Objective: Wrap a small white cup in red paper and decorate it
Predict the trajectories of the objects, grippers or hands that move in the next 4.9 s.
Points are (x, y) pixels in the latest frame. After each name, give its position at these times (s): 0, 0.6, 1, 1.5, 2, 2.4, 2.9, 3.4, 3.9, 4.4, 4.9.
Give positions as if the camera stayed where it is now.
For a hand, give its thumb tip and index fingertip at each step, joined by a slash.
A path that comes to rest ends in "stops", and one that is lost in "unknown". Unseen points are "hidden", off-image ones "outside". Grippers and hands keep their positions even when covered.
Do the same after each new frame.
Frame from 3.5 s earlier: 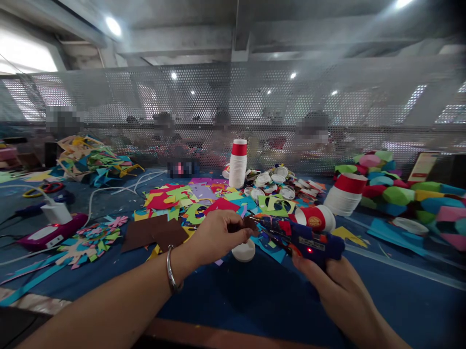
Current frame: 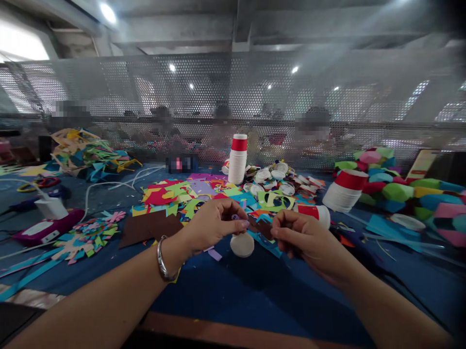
small brown paper piece: (261, 228) (259, 237) (260, 239) (259, 237) (259, 236) (258, 240) (243, 243) (254, 229) (254, 230) (255, 227) (251, 225)
left hand: (251, 227)/(248, 220) (258, 234)/(254, 228) (259, 235)/(252, 228) (259, 237)/(250, 218) (260, 242)/(256, 222) (260, 232)/(256, 223) (259, 222)/(253, 226) (259, 232)/(254, 216) (256, 239)/(257, 226) (254, 232)/(252, 226) (250, 223)/(245, 218)
right hand: (269, 229)/(276, 233) (263, 237)/(270, 239) (265, 240)/(271, 242) (264, 241)/(270, 243) (264, 242)/(270, 244) (263, 241)/(270, 243) (264, 240)/(269, 244) (263, 239)/(266, 241) (262, 239)/(264, 242) (267, 239)/(268, 240) unknown

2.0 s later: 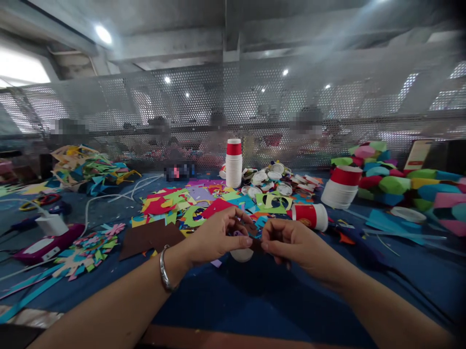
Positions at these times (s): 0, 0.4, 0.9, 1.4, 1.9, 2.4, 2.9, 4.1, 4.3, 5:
blue hot glue gun: (362, 250) (362, 250) (362, 250) (362, 250) (362, 250) (362, 250) hidden (376, 222) (374, 223) (340, 239)
small brown paper piece: (255, 239) (255, 243) (240, 247) (250, 232) (250, 234) (251, 230) (247, 229) stops
left hand: (256, 245)/(252, 225) (255, 235)/(252, 226) (254, 225)/(249, 230) (254, 235)/(249, 220) (253, 242)/(253, 229) (251, 235)/(248, 229) (246, 226)/(241, 222) (251, 234)/(248, 228) (251, 233)/(247, 224) (252, 236)/(243, 201)

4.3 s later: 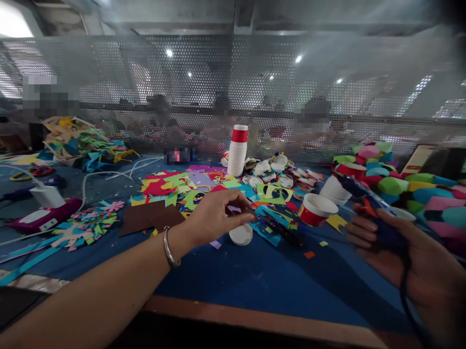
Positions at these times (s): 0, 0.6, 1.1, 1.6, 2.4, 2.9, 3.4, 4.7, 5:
blue hot glue gun: (379, 217) (349, 229) (333, 241) (329, 242) (330, 245) (383, 219) hidden hidden (328, 232)
small brown paper piece: (250, 213) (252, 211) (254, 219) (254, 220) (254, 219) (248, 201) (247, 201) hidden hidden
red and white paper cup: (317, 210) (317, 210) (317, 210) (317, 210) (317, 210) (317, 210) hidden (311, 203) (311, 203)
left hand: (255, 218)/(251, 209) (257, 222)/(251, 187) (257, 231)/(259, 197) (257, 231)/(260, 201) (259, 229)/(260, 203) (252, 204)/(243, 184) (254, 211)/(248, 189) (246, 201)/(240, 181) (239, 194)/(233, 177)
right hand: (366, 210)/(372, 221) (339, 229)/(343, 244) (306, 250)/(327, 274) (306, 251)/(298, 253) (305, 251)/(302, 260) (351, 222)/(373, 251) unknown

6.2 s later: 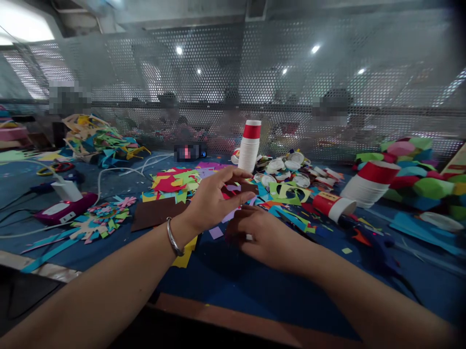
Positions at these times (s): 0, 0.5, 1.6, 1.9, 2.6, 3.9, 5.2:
small brown paper piece: hidden (245, 187) (252, 201) (251, 202) (257, 198) (257, 215) (254, 213)
shallow white cup base: (250, 235) (250, 235) (250, 235) (250, 235) (250, 235) (255, 218) (254, 213)
small purple paper strip: hidden (253, 203) (257, 206) (256, 207) (263, 200) (263, 213) (261, 209)
left hand: (254, 196)/(253, 176) (250, 195)/(247, 182) (259, 210)/(256, 199) (257, 210)/(254, 200) (253, 217)/(248, 189) (259, 236)/(264, 190) (262, 231)/(262, 192)
right hand: (240, 240)/(231, 247) (259, 212)/(257, 209) (260, 207)/(261, 205) (260, 207)/(261, 205) (270, 195)/(273, 192) (267, 212)/(268, 208) (264, 212)/(269, 207)

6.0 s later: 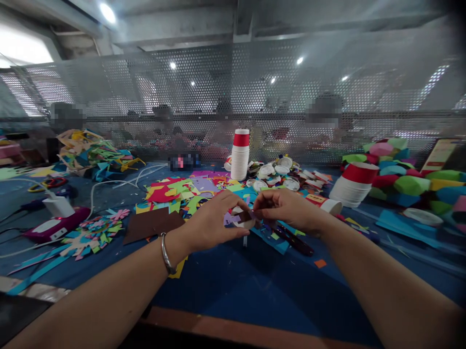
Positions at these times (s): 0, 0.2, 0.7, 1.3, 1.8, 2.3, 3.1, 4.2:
shallow white cup base: (242, 217) (243, 217) (243, 220) (238, 234) (238, 234) (238, 234) (238, 234) (240, 225)
left hand: (250, 233)/(251, 215) (250, 234)/(251, 214) (247, 235)/(248, 210) (252, 220)/(248, 209) (249, 222)/(250, 216) (249, 225)/(248, 207) (243, 249)/(243, 201) (246, 242)/(251, 194)

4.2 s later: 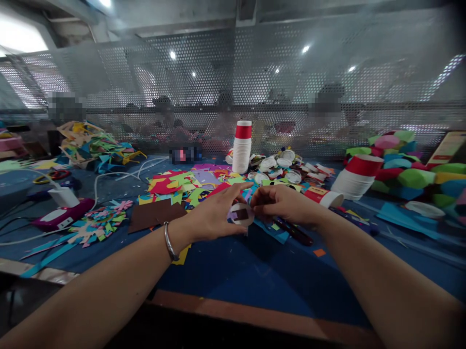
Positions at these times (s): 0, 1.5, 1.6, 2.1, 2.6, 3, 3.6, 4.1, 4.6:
shallow white cup base: (241, 215) (239, 215) (239, 214) (238, 211) (238, 209) (239, 210) (241, 212) (235, 221) (235, 223)
small purple paper strip: (248, 211) (248, 206) (247, 206) (246, 207) (246, 205) (247, 201) (249, 204) (248, 209) (248, 209)
left hand: (247, 232)/(253, 185) (246, 227)/(245, 193) (246, 224)/(245, 193) (244, 223)/(243, 188) (243, 222)/(249, 185) (246, 225)/(251, 188) (245, 228)/(252, 190) (238, 234)/(246, 205) (237, 221)/(243, 210)
right hand: (253, 212)/(255, 208) (251, 207)/(250, 207) (251, 208)/(249, 207) (255, 210)/(249, 210) (255, 207)/(252, 205) (256, 208)/(254, 205) (255, 211)/(256, 208) (258, 203)/(259, 204) (261, 203)/(261, 204)

